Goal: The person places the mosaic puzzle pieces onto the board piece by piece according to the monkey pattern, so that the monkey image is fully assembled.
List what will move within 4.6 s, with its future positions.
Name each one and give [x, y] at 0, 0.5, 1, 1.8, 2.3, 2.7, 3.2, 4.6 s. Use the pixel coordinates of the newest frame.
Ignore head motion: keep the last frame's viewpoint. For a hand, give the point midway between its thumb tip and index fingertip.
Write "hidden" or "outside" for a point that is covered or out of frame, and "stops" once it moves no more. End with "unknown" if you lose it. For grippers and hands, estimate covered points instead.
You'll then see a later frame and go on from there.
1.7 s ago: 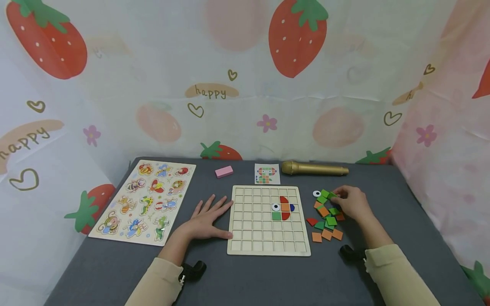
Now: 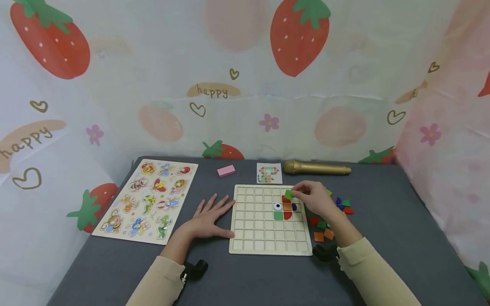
light green square tile: [289, 195] [281, 196] [277, 196] stops
light green square tile: [329, 193] [329, 193] [329, 193] [329, 193] [329, 193] [328, 192] [327, 192] [307, 184]
right hand: [285, 190] [278, 189] [273, 191] [279, 191] [298, 188] [309, 186] [318, 187] [301, 185]

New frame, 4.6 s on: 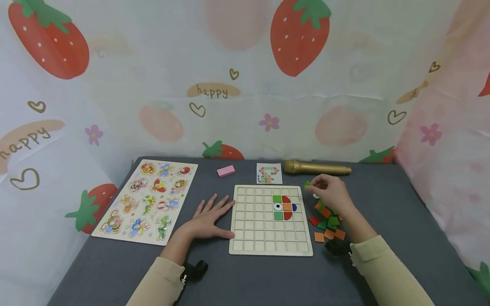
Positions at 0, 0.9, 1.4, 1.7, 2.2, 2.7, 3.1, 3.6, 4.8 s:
light green square tile: [308, 184] [281, 190] [270, 194] [268, 197] stops
right hand: [301, 185] [278, 186] [268, 190] [265, 192] [263, 194] [276, 186] [293, 187] [310, 189] [317, 198]

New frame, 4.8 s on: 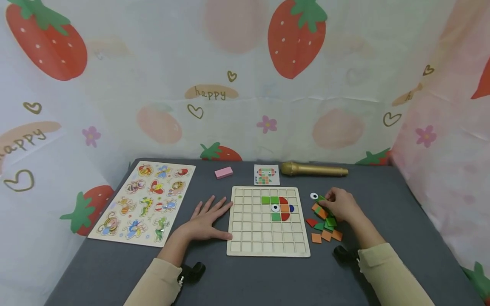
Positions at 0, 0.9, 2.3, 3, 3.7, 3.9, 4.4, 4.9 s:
light green square tile: [322, 200] [306, 191] [267, 194] [257, 197] stops
right hand: [314, 199] [299, 189] [265, 190] [255, 192] [253, 195] [254, 196] [272, 195] [297, 192]

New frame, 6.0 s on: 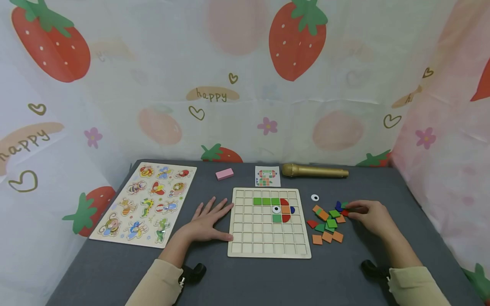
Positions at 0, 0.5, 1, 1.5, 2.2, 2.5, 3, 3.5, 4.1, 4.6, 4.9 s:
red quarter-circle tile: [345, 212] [346, 213] [347, 210] [335, 200] [314, 197] [309, 196] [295, 198] [282, 197] [272, 197] [261, 196] [253, 197]
right hand: [335, 207] [334, 210] [338, 203] [326, 196] [308, 193] [304, 193] [290, 194] [278, 194] [269, 193] [258, 192] [251, 191]

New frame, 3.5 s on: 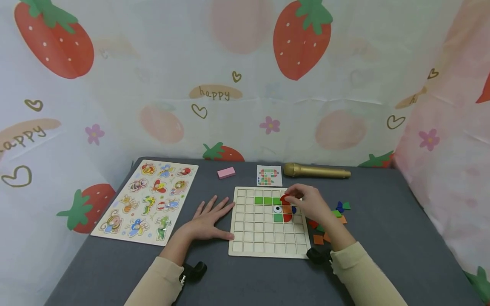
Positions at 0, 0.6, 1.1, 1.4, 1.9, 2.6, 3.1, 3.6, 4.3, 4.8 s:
red quarter-circle tile: [284, 197] [273, 197] [263, 195] [254, 196] [249, 199] stops
right hand: [279, 194] [270, 193] [260, 192] [252, 190] [247, 192] [248, 194] [258, 193] [276, 194] [301, 203] [313, 208]

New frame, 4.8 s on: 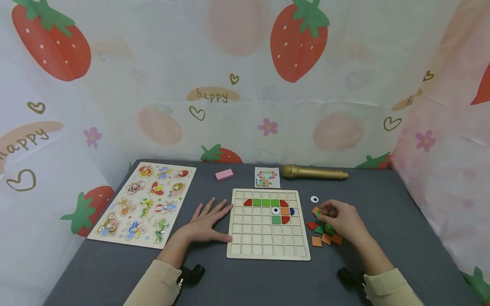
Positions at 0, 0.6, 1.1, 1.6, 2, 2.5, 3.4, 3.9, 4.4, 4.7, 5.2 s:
orange square tile: [323, 216] [323, 216] [319, 206] [294, 205] [283, 204] [265, 205] [247, 209] stops
right hand: [311, 209] [313, 212] [310, 201] [289, 201] [275, 200] [260, 200] [245, 203] [244, 204] [251, 203] [265, 199] [297, 195]

